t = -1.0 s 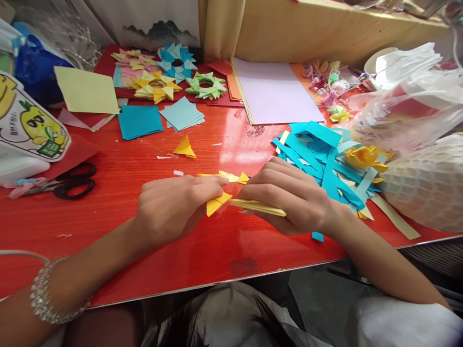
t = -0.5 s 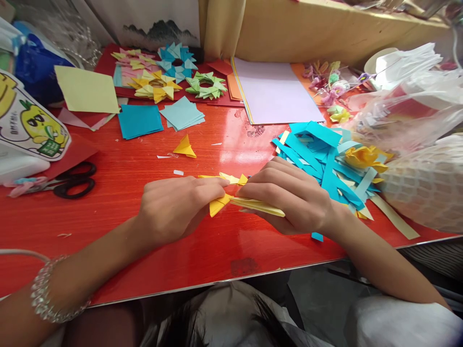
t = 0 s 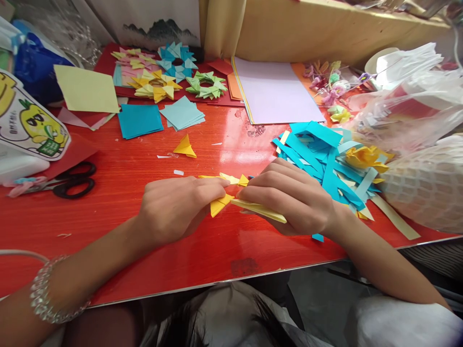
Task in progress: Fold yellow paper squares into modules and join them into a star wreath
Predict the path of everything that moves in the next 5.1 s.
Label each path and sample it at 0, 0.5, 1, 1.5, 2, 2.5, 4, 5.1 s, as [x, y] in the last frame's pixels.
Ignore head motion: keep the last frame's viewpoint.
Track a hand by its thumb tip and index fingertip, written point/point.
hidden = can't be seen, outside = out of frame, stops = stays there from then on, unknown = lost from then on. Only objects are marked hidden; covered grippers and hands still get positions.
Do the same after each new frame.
yellow paper star wreath: [237, 195] [236, 195] [237, 196] [238, 196] [234, 187] [241, 183] [237, 182] [236, 182]
left hand: [216, 196]/[226, 194] [219, 195]/[226, 191] [218, 192]/[227, 190] [222, 196]/[231, 192] [229, 193]/[234, 182] [223, 186]/[237, 181] [233, 193]/[243, 175] [234, 193]/[244, 177]
right hand: [247, 202]/[242, 203] [250, 200]/[241, 202] [251, 193]/[239, 195] [249, 193]/[243, 199] [243, 189]/[242, 191] [245, 184]/[248, 187] [236, 189]/[236, 184] [235, 182]/[239, 184]

